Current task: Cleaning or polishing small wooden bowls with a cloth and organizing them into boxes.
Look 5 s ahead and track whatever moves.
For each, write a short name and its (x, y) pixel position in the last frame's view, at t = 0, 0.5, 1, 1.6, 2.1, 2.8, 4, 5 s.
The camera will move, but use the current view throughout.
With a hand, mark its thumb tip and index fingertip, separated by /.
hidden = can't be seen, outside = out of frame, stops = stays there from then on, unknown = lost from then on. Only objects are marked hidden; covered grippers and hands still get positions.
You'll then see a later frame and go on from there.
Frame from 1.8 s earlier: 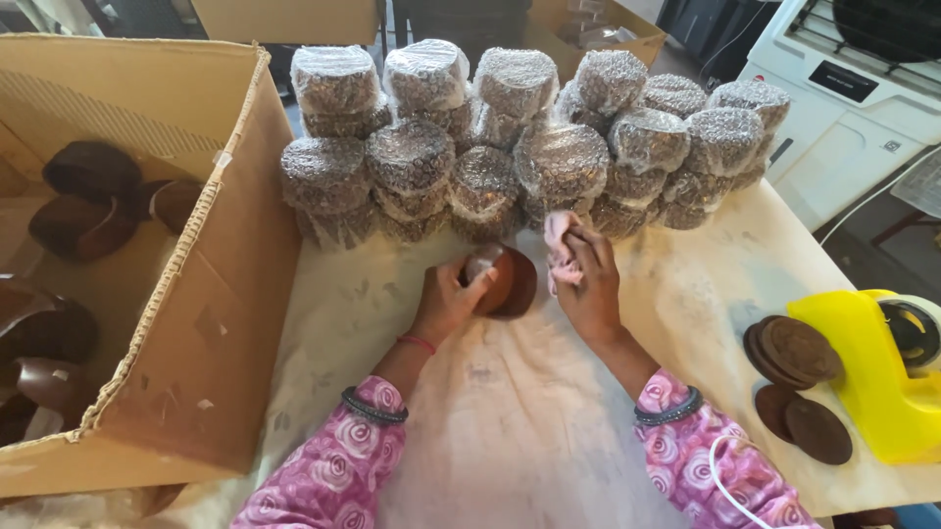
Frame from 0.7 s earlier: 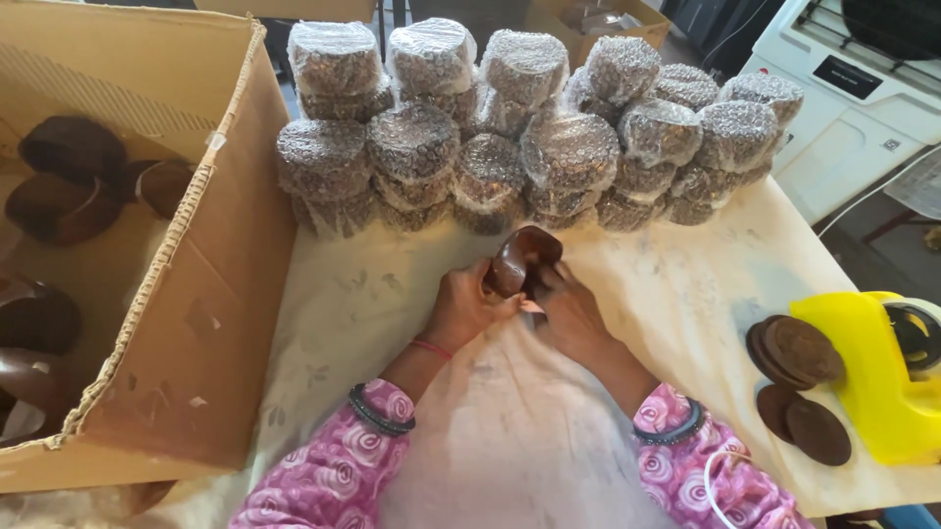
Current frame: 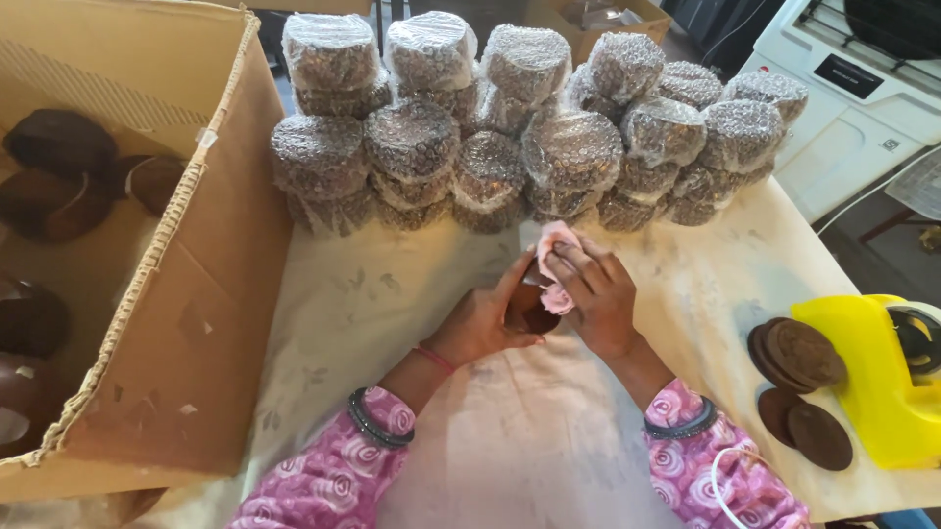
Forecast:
dark brown wooden bowl: (532, 298) (533, 286) (521, 307) (503, 284) (497, 278) (497, 277) (509, 284) (512, 278)
pink cloth: (556, 266) (567, 268) (541, 280) (517, 316) (512, 318) (502, 330) (527, 291) (507, 313)
left hand: (539, 342)/(525, 244) (538, 338)/(525, 244) (535, 324)/(537, 268) (495, 265)/(523, 259) (500, 271)/(493, 233) (501, 272)/(499, 236) (501, 266)/(519, 252) (485, 253)/(506, 270)
right hand: (557, 286)/(554, 248) (568, 280)/(564, 243) (544, 296)/(538, 262) (529, 316)/(511, 286) (523, 324)/(504, 304) (518, 339)/(501, 305) (526, 320)/(520, 297) (513, 337)/(494, 302)

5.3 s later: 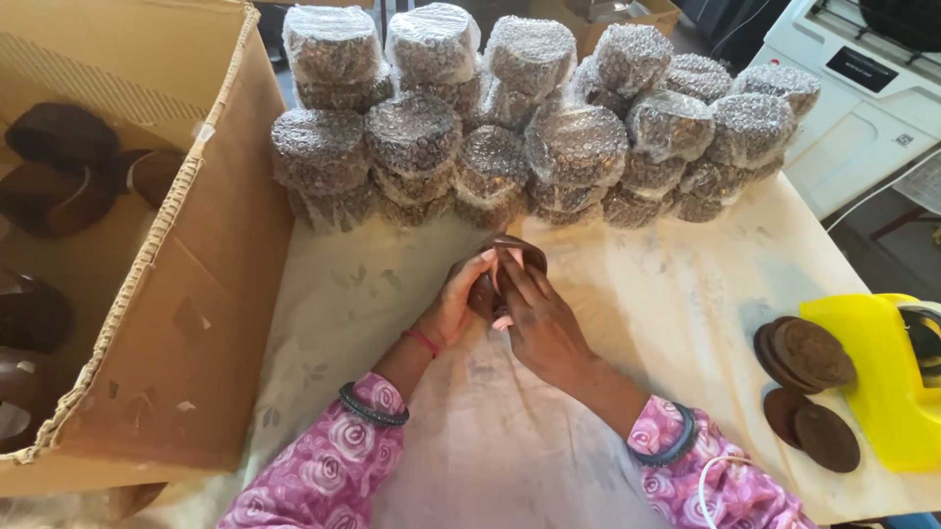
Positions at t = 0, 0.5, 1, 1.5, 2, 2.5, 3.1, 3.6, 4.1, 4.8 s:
dark brown wooden bowl: (504, 276) (505, 273) (487, 272) (529, 284) (497, 277) (508, 287) (519, 296) (515, 278) (512, 292) (530, 298)
pink cloth: (506, 288) (502, 319) (545, 255) (560, 257) (513, 294) (520, 278) (523, 249) (530, 274) (531, 287) (525, 262)
left hand: (486, 251)/(514, 256) (482, 247)/(508, 233) (461, 244)/(492, 235) (503, 262)/(497, 267) (481, 253)/(513, 253) (507, 271)/(525, 284) (516, 275)/(528, 292) (508, 281)/(522, 290) (527, 338)/(525, 323) (522, 325)/(533, 319)
right hand: (510, 320)/(498, 272) (506, 332)/(490, 294) (536, 294)/(529, 258) (554, 274)/(547, 242) (509, 326)/(499, 289) (510, 309)/(508, 257) (515, 275)/(512, 249) (528, 308)/(520, 255) (537, 303)/(534, 254) (518, 249)/(516, 236)

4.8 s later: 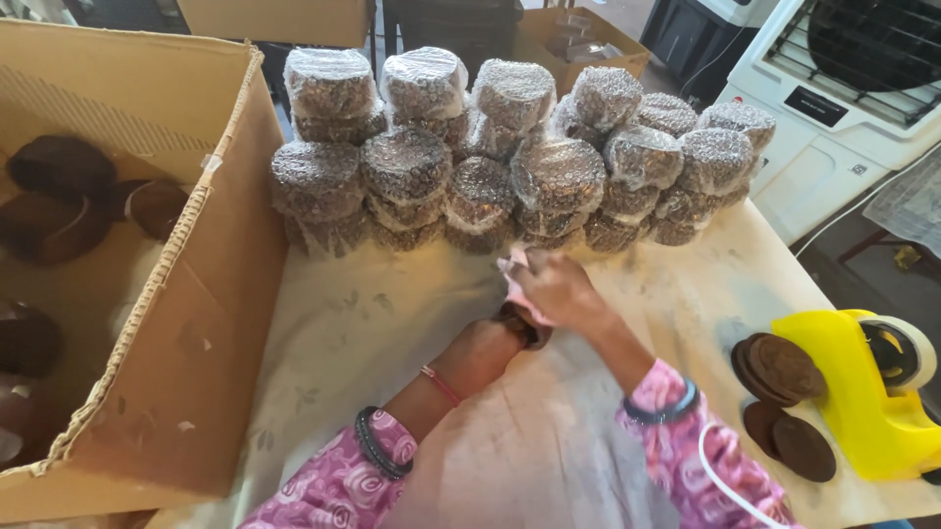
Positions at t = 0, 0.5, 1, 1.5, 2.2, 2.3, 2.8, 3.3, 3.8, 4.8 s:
dark brown wooden bowl: (525, 319) (514, 307) (513, 322) (505, 293) (525, 303) (527, 305) (511, 294) (524, 298) (518, 315) (526, 302)
pink cloth: (520, 284) (533, 299) (534, 310) (526, 299) (533, 279) (533, 273) (529, 302) (543, 309) (522, 294) (552, 302)
left hand: (518, 345)/(528, 339) (508, 345)/(512, 341) (519, 314)/(533, 303) (522, 334)/(523, 318) (520, 350)/(517, 336) (519, 351)/(516, 337) (518, 344)/(517, 337) (532, 357)/(526, 312) (523, 335)/(531, 314) (512, 342)/(520, 330)
right hand: (513, 271)/(511, 259) (529, 321)/(522, 274) (534, 310)/(527, 277) (523, 319)/(520, 281) (524, 257)/(516, 251) (519, 254)/(513, 261) (515, 333)/(517, 288) (545, 304)/(545, 271) (520, 287)/(513, 261) (547, 288)/(538, 280)

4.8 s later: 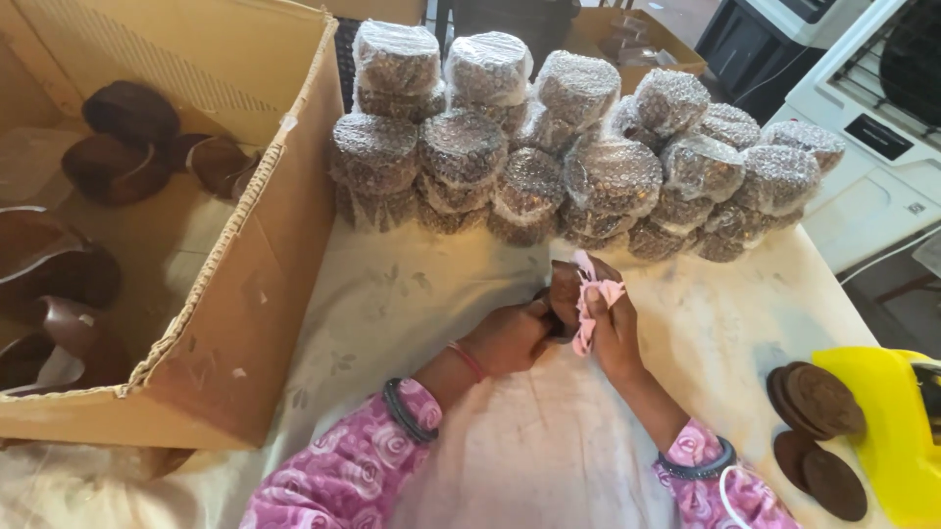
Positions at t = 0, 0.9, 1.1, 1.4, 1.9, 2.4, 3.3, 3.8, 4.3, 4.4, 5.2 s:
dark brown wooden bowl: (565, 298) (552, 301) (561, 301) (552, 298) (552, 303) (562, 307) (562, 312) (540, 287) (571, 304) (576, 308) (559, 315)
pink cloth: (591, 301) (579, 303) (594, 304) (569, 299) (575, 315) (587, 318) (601, 312) (547, 311) (600, 334) (605, 332) (587, 325)
left hand: (546, 335)/(554, 325) (558, 348)/(556, 333) (559, 351)/(561, 326) (550, 343)/(543, 330) (565, 352)/(568, 319) (556, 347)/(547, 328) (565, 315)/(571, 314) (514, 263)/(543, 269) (557, 316)/(573, 300) (563, 337)/(579, 316) (556, 363)/(568, 337)
right hand: (589, 286)/(579, 278) (574, 318)/(568, 282) (600, 288)/(590, 267) (566, 322)/(564, 279) (578, 306)/(577, 270) (593, 297)/(584, 291) (600, 289)/(586, 278) (548, 346)/(539, 298) (615, 291)/(582, 291) (620, 291)/(592, 300) (596, 300)/(580, 277)

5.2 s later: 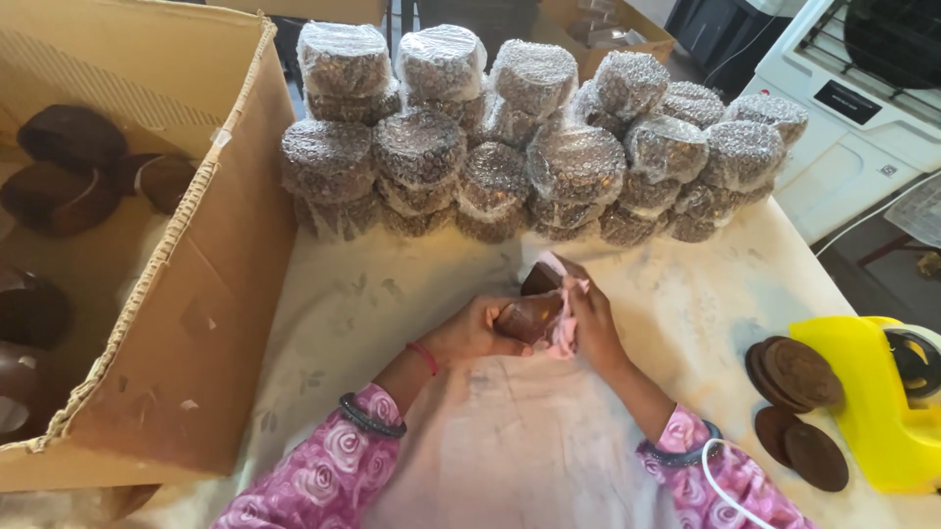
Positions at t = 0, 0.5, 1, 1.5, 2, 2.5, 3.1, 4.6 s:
dark brown wooden bowl: (532, 306) (532, 317) (536, 303) (501, 285) (531, 283) (534, 296) (545, 317) (517, 286)
pink cloth: (562, 313) (542, 297) (560, 318) (516, 302) (554, 325) (537, 288) (582, 318) (541, 320)
left hand: (532, 355)/(543, 328) (543, 358)/(546, 324) (539, 350)/(550, 307) (493, 271)/(520, 274) (524, 319)/(532, 315) (534, 342)/(536, 332) (537, 361)/(549, 329) (492, 274)/(509, 270)
right hand: (568, 288)/(552, 265) (541, 315)/(535, 280) (571, 279)/(551, 273) (525, 329)/(509, 286) (560, 288)/(558, 262) (533, 326)/(517, 292) (577, 278)/(561, 277) (547, 295)/(555, 258)

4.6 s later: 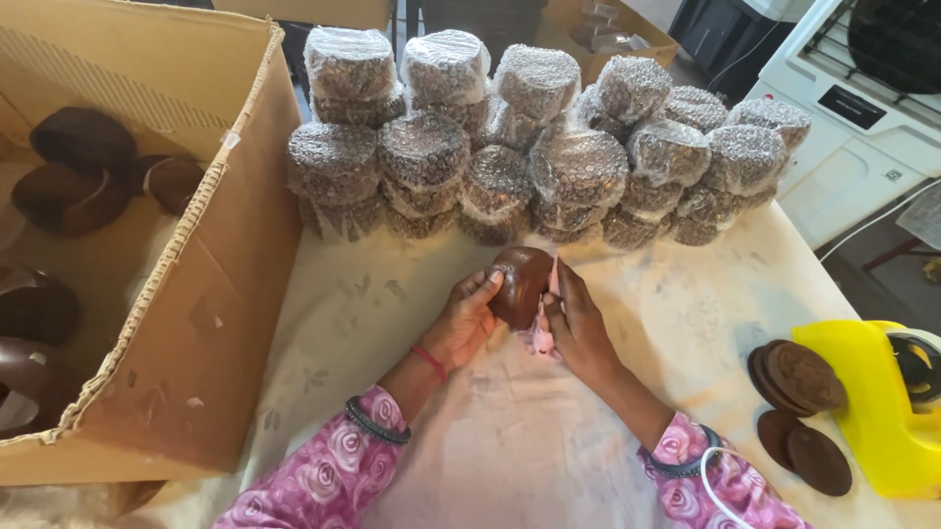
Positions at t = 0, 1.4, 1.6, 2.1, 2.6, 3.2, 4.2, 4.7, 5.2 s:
dark brown wooden bowl: (520, 287) (542, 314) (536, 312) (538, 304) (529, 294) (525, 317) (513, 304) (520, 305) (518, 321)
pink cloth: (544, 320) (564, 331) (550, 311) (563, 335) (547, 353) (590, 290) (549, 285) (527, 283) (523, 287)
left hand: (495, 275)/(512, 270) (548, 370)/(551, 332) (540, 363)/(541, 341) (527, 354)/(533, 336) (510, 280)/(509, 250) (505, 271)/(553, 286) (496, 266)/(538, 274) (502, 275)/(541, 279) (508, 277)/(540, 292)
right hand: (550, 296)/(559, 259) (573, 281)/(551, 272) (560, 296)/(550, 272) (570, 281)/(552, 265) (547, 306)/(538, 308) (629, 274)/(624, 264) (559, 307)/(570, 287) (538, 311)/(532, 290) (538, 331)/(524, 314)

